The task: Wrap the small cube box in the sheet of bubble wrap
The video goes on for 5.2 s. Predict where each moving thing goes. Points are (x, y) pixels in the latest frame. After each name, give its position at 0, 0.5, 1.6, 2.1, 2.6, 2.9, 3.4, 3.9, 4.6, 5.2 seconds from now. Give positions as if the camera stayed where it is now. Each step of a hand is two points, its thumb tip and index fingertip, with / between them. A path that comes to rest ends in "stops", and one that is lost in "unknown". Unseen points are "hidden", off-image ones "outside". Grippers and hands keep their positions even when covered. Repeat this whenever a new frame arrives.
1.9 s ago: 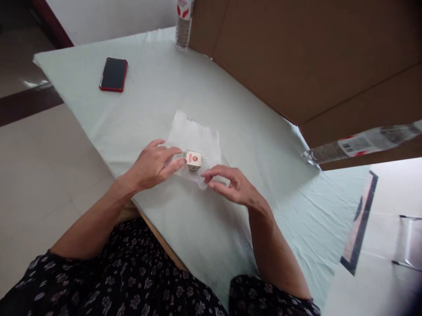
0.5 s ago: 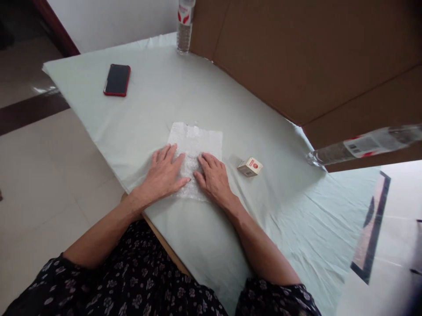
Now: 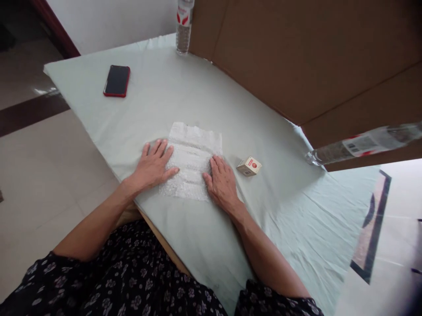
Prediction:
small cream cube box with red logo: (249, 167) (249, 167) (249, 167) (221, 161) (194, 160) (194, 161) (194, 161) (197, 161) (187, 170) (181, 169)
sheet of bubble wrap: (192, 162) (194, 161) (193, 161) (193, 161) (193, 161) (193, 161) (194, 150) (196, 148) (196, 155) (192, 154)
left hand: (176, 167)/(171, 148) (189, 162)/(191, 151) (175, 176)/(176, 156) (175, 176)/(175, 160) (174, 175)/(175, 159) (167, 197)/(173, 177) (183, 169)/(184, 170) (191, 155)/(188, 157) (184, 165)/(181, 164) (168, 163)/(161, 158)
right hand: (204, 172)/(208, 159) (207, 172)/(210, 160) (236, 175)/(235, 165) (218, 169)/(224, 152) (194, 168)/(196, 150) (197, 204)/(198, 185) (207, 173)/(205, 171) (202, 156)/(207, 159) (193, 178)/(186, 171) (189, 175)/(184, 168)

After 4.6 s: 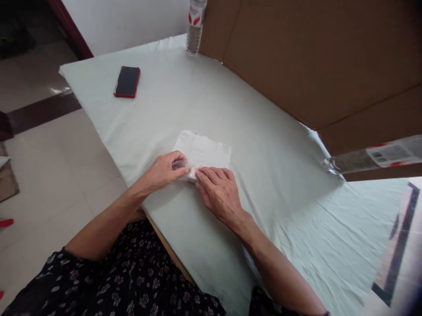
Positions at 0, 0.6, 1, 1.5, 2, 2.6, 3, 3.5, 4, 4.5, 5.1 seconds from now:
small cream cube box with red logo: (193, 174) (186, 172) (188, 171) (188, 172) (196, 173) (203, 178) (204, 178) (202, 181) stops
sheet of bubble wrap: (202, 158) (198, 157) (199, 156) (202, 154) (208, 157) (212, 164) (212, 163) (208, 160) stops
left hand: (190, 168)/(187, 167) (174, 166)/(167, 160) (180, 166)/(172, 166) (185, 163)/(181, 160) (192, 172)/(197, 173) (194, 176)/(198, 175) (196, 176)/(195, 176) (196, 177)/(199, 182) (197, 178)/(205, 164) (197, 176)/(200, 177) (198, 177)/(205, 175)
right hand: (198, 182)/(192, 174) (195, 179)/(190, 171) (196, 177)/(191, 173) (195, 180)/(191, 173) (207, 181)/(197, 179) (215, 182)/(232, 166) (213, 174)/(230, 155) (201, 169)/(216, 150) (210, 174)/(220, 148) (215, 157)/(206, 153) (218, 149)/(216, 142)

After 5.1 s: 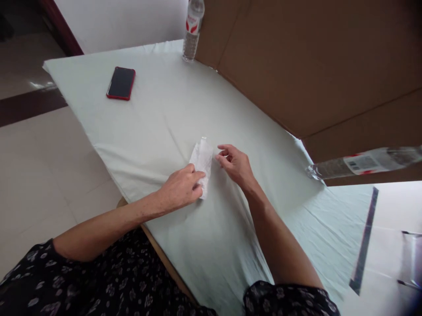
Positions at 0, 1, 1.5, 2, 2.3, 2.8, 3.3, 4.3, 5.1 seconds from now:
small cream cube box with red logo: (200, 189) (201, 187) (199, 189) (199, 183) (197, 181) (198, 178) (196, 183) (196, 180) (193, 177)
sheet of bubble wrap: (202, 168) (206, 173) (199, 189) (200, 183) (198, 177) (199, 174) (196, 176) (196, 179) (192, 177)
left hand: (196, 185)/(202, 183) (195, 184)/(199, 175) (194, 184)/(199, 179) (189, 186)/(197, 174) (197, 167)/(191, 173) (196, 181)/(196, 160) (196, 180)/(195, 155) (194, 171)/(196, 159) (191, 169)/(195, 159)
right hand: (215, 157)/(213, 150) (207, 163)/(210, 167) (205, 195)/(197, 193) (205, 187)/(199, 181) (204, 173)/(201, 165) (197, 183)/(202, 163) (199, 157)/(199, 156) (198, 170)/(195, 172) (199, 176)/(193, 173)

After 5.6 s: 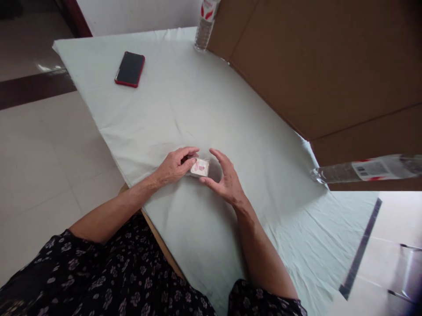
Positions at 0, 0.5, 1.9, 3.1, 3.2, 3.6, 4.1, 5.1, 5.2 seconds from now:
small cream cube box with red logo: (200, 168) (199, 167) (199, 167) (198, 166) (198, 166) (200, 167) (200, 167) (198, 176) (196, 180)
left hand: (195, 160)/(199, 151) (186, 151)/(192, 141) (184, 168)/(185, 148) (190, 175)/(200, 146) (189, 174)/(200, 146) (189, 174)/(201, 147) (191, 175)/(202, 147) (196, 180)/(203, 147) (196, 177)/(201, 152)
right hand: (199, 180)/(208, 151) (223, 162)/(220, 154) (221, 165)/(219, 156) (203, 167)/(200, 165) (204, 165)/(200, 165) (208, 164)/(205, 164) (206, 161)/(202, 164) (225, 131)/(220, 138) (228, 124)/(222, 132)

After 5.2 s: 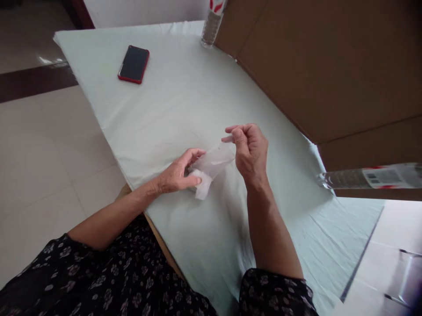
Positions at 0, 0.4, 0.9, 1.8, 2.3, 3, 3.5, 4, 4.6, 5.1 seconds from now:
small cream cube box with red logo: (200, 183) (202, 183) (202, 185) (207, 168) (206, 166) (207, 166) (260, 182) stops
sheet of bubble wrap: (208, 169) (205, 169) (207, 170) (212, 157) (209, 151) (205, 165) (202, 169) stops
left hand: (200, 180)/(206, 154) (199, 170)/(205, 158) (196, 169)/(206, 155) (181, 144)/(181, 142) (193, 156)/(193, 140) (199, 188)/(200, 153) (194, 192)/(196, 157) (194, 186)/(196, 153) (191, 192)/(196, 168) (187, 190)/(193, 168)
right hand: (236, 126)/(230, 134) (249, 139)/(244, 136) (217, 162)/(218, 172) (242, 153)/(239, 159) (218, 165)/(221, 152) (203, 175)/(206, 154) (254, 184)/(271, 171) (205, 168)/(209, 154) (209, 169)/(212, 156) (245, 177)/(257, 161)

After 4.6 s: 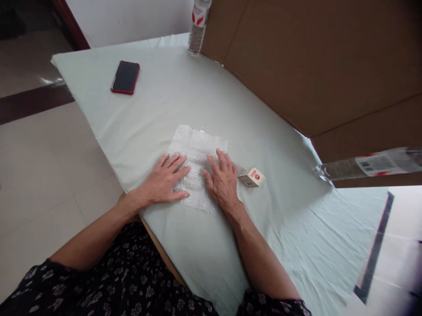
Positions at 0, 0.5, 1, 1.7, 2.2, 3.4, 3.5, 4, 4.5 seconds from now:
small cream cube box with red logo: (252, 178) (252, 178) (212, 168) (194, 170) (194, 170) (197, 169) (196, 172) (196, 175) (189, 174)
sheet of bubble wrap: (197, 168) (194, 168) (194, 168) (194, 168) (194, 168) (198, 154) (196, 156) stops
left hand: (187, 194)/(190, 169) (182, 192)/(186, 170) (178, 194)/(183, 176) (167, 198)/(180, 182) (177, 198)/(183, 191) (194, 166)/(191, 168) (194, 167)/(191, 170) (193, 169)/(191, 170) (172, 161)/(172, 156)
right hand: (203, 169)/(205, 157) (238, 175)/(248, 158) (207, 175)/(208, 155) (196, 179)/(195, 161) (195, 179)/(196, 160) (201, 168)/(207, 173) (202, 170)/(207, 176) (210, 170)/(209, 169) (190, 179)/(186, 172)

